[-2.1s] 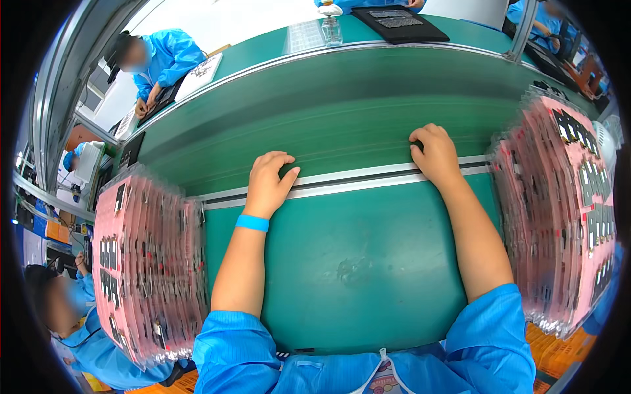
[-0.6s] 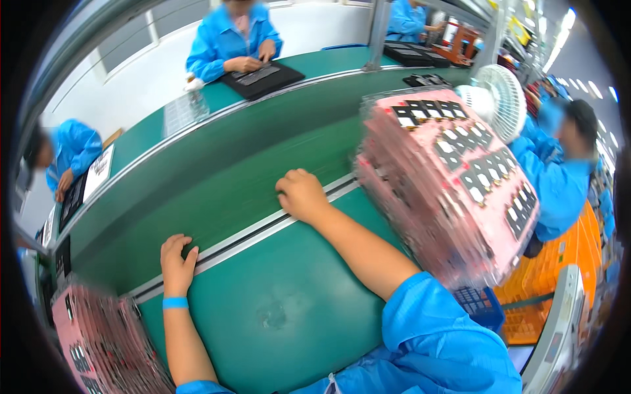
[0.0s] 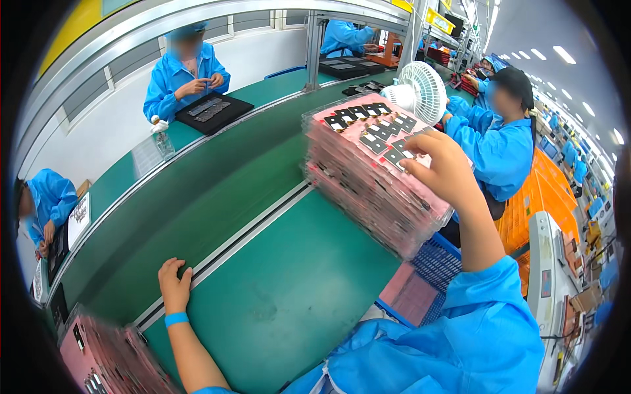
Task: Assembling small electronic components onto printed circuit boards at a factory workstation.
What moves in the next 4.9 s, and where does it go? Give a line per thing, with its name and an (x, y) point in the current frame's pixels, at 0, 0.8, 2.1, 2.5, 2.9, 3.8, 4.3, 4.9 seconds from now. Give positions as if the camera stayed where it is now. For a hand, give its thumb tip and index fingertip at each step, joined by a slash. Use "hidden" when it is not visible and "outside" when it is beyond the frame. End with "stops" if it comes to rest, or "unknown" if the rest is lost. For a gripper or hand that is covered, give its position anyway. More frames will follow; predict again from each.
stack of small LCD modules: hidden (396, 156) (422, 124) (411, 138) (419, 135) (436, 131) (441, 133) (444, 170)
right hand: (408, 163)/(410, 148) (402, 171)/(409, 156) (416, 132)/(427, 128) (409, 149)/(426, 144) (415, 141)/(425, 138) (428, 129)/(440, 127) (434, 133)/(444, 131) (443, 184)/(453, 172)

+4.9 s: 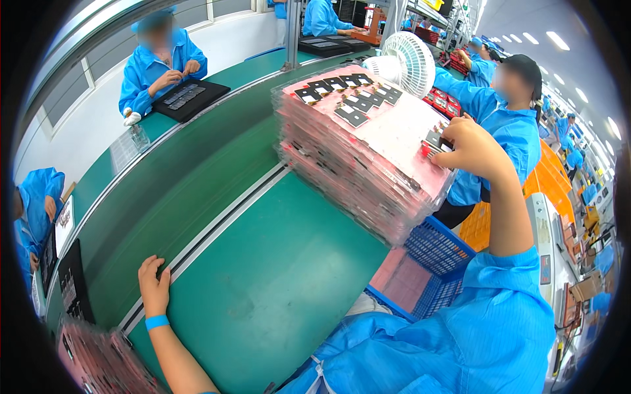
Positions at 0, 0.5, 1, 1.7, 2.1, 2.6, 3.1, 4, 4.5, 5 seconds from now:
stack of small LCD modules: (437, 146) (433, 148) (415, 178) (263, 224) (266, 214) (258, 214) stops
right hand: (437, 161)/(447, 148) (432, 162)/(440, 144) (416, 198)/(410, 160) (270, 230)/(267, 215) (271, 222)/(271, 205) (225, 284)/(207, 272) (285, 382)/(281, 375) (276, 382)/(274, 374) stops

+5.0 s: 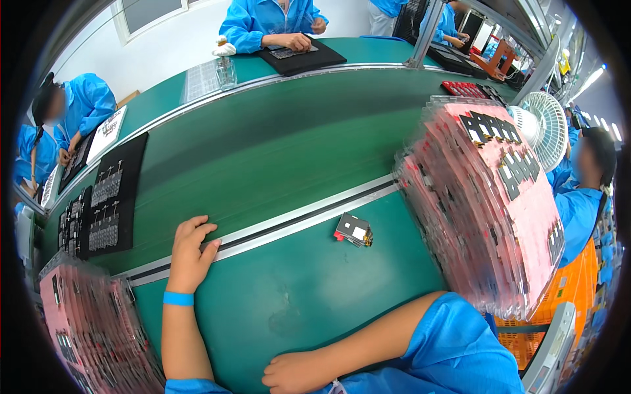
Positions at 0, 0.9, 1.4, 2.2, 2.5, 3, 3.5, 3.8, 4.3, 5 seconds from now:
right hand: outside/(287, 388) outside/(289, 387) outside/(290, 388) outside/(287, 390) outside/(286, 390) outside/(286, 390) outside/(288, 390) outside/(289, 391) outside/(288, 391) (352, 238)/(360, 202)

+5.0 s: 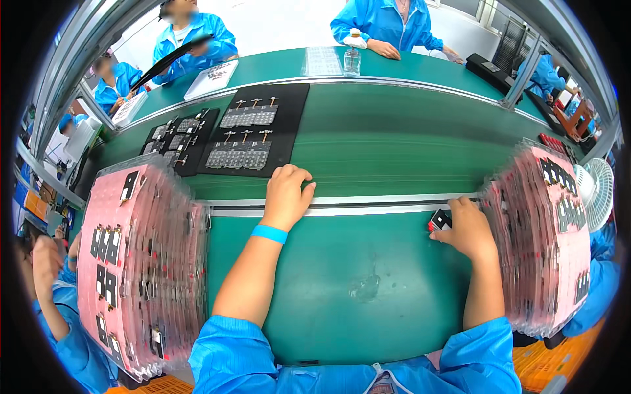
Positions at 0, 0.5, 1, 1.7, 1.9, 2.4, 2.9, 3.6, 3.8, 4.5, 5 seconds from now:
stack of small LCD modules: (442, 222) (436, 219) (441, 210) (445, 203) (443, 204) (426, 198) (425, 205) stops
black foam tray: (256, 131) (256, 131) (263, 127) (321, 221) (331, 275) (359, 295) (369, 294) stops
keypad circuit board with flex cable: (219, 158) (219, 158) (219, 158) (249, 239) (251, 263) (291, 258) (299, 265) (309, 267) (314, 271) (328, 269) (329, 285)
keypad circuit board with flex cable: (238, 157) (238, 157) (238, 157) (266, 261) (258, 290) (289, 288) (299, 294) (303, 298) (305, 300) (315, 296) (320, 304)
keypad circuit board with flex cable: (257, 157) (257, 157) (257, 157) (283, 281) (267, 319) (287, 318) (301, 324) (305, 325) (306, 329) (315, 327) (310, 328)
keypad circuit board with flex cable: (231, 118) (231, 118) (231, 118) (298, 191) (313, 233) (365, 251) (373, 252) (393, 251) (416, 254) (400, 261) (402, 276)
keypad circuit board with flex cable: (247, 116) (247, 116) (247, 116) (318, 207) (324, 259) (365, 281) (375, 281) (390, 280) (402, 283) (393, 288) (397, 295)
keypad circuit board with flex cable: (265, 115) (265, 115) (265, 115) (338, 224) (335, 287) (365, 313) (378, 311) (382, 311) (387, 312) (389, 318) (398, 320)
left hand: (310, 185)/(308, 180) (302, 182)/(296, 169) (290, 158)/(286, 157) (283, 306)/(287, 288) (266, 353)/(272, 341) (273, 359)/(283, 351) (293, 366)/(301, 357) (317, 288)/(311, 245) (325, 290)/(319, 248) (329, 280)/(329, 258) (332, 289)/(333, 272)
right hand: (436, 233)/(451, 206) (435, 231)/(445, 221) (439, 223)/(449, 215) (443, 215)/(451, 208) (441, 217)/(450, 210) (423, 211)/(435, 199) (418, 224)/(432, 197) (392, 265)/(392, 234) (412, 265)/(413, 240) (402, 271)/(394, 247) (404, 276)/(402, 265)

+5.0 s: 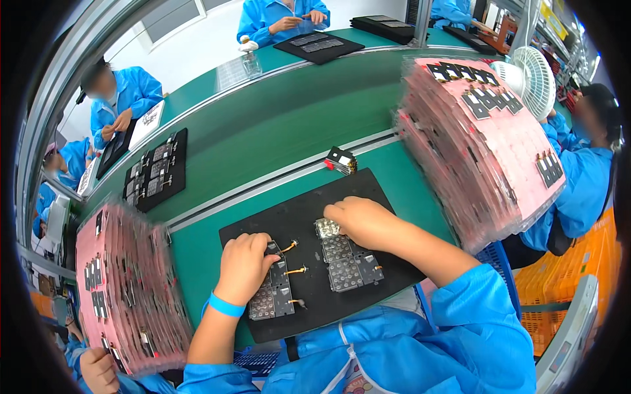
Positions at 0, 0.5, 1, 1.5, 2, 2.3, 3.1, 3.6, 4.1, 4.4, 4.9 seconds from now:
keypad circuit board with flex cable: (267, 254) (263, 237) (257, 242) (257, 242) (257, 242) (257, 242) (257, 242) (257, 242) (257, 242) (257, 242) (263, 241)
keypad circuit board with flex cable: (271, 277) (270, 276) (276, 277) (289, 276) (277, 277) (275, 277) (274, 278) stops
keypad circuit board with flex cable: (270, 302) (280, 304) (282, 307) (292, 309) (284, 307) (282, 306) (284, 309) stops
keypad circuit board with flex cable: (343, 250) (345, 250) (344, 253) (367, 234) (353, 242) (350, 243) (349, 245) (355, 248) stops
keypad circuit board with flex cable: (354, 274) (352, 280) (351, 283) (366, 270) (359, 273) (357, 273) (360, 280) stops
left hand: (277, 260)/(270, 243) (271, 250)/(264, 225) (284, 292)/(275, 259) (303, 291)/(297, 265) (291, 286)/(282, 262) (289, 286)/(281, 267) (288, 287)/(280, 250) (248, 273)/(227, 247) (247, 272)/(224, 240) (251, 251)/(228, 208) (272, 251)/(256, 216)
right hand: (342, 230)/(334, 219) (342, 225)/(321, 202) (357, 261)/(346, 234) (374, 245)/(365, 234) (364, 254)/(348, 230) (363, 254)/(348, 231) (363, 252)/(341, 223) (387, 221)/(393, 194) (389, 218)/(396, 190) (343, 171)/(349, 147) (346, 161)/(340, 151)

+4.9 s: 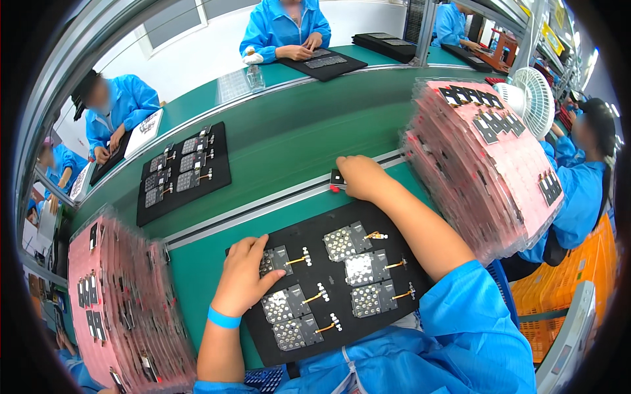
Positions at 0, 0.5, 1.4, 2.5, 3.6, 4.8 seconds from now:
small LCD module with red tab: hidden hidden (316, 192) (292, 233) (283, 242) (285, 232)
left hand: (280, 272)/(264, 237) (288, 276)/(282, 246) (292, 271)/(284, 244) (285, 263)/(275, 253) (286, 265)/(275, 256) (285, 266)/(282, 252)
right hand: (351, 181)/(346, 171) (355, 184)/(345, 161) (309, 205)/(310, 198) (290, 246)/(289, 237) (290, 247)/(289, 240) (289, 246)/(292, 242)

